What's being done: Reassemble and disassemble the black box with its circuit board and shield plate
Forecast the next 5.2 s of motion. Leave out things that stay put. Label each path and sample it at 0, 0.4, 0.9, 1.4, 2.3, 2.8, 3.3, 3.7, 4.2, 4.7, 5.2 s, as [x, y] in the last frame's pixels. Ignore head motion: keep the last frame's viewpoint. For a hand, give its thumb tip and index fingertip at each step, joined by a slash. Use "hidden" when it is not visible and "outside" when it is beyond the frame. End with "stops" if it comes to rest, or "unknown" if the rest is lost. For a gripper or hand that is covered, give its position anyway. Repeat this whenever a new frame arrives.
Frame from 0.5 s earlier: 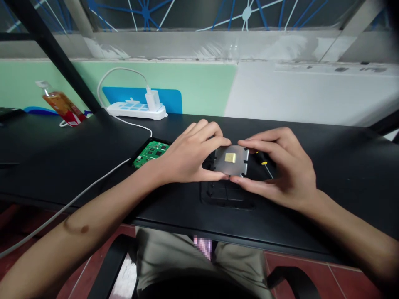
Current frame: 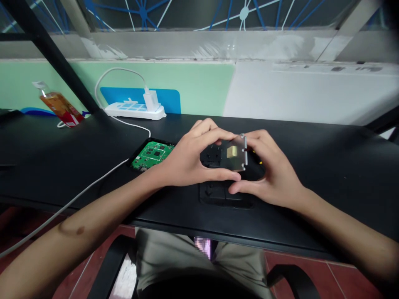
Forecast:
silver metal shield plate with yellow pad: [234, 154] [236, 154] [232, 151] [232, 159] [236, 152] [231, 152] [232, 153] [227, 159] [224, 179] stops
left hand: [240, 182]/[239, 143] [241, 184]/[243, 142] [227, 168]/[227, 138] [222, 172]/[226, 146] [249, 186]/[237, 148] [235, 173]/[234, 138] [225, 169]/[226, 140] [220, 172]/[220, 151] [217, 194]/[213, 172] [220, 192]/[214, 171] [222, 187]/[216, 171]
right hand: [225, 194]/[228, 140] [223, 178]/[227, 149] [235, 167]/[237, 137] [231, 177]/[236, 144] [225, 189]/[226, 147] [231, 172]/[232, 145] [236, 168]/[239, 141] [232, 174]/[233, 150] [231, 193]/[230, 174] [232, 193]/[230, 172] [236, 162]/[234, 152]

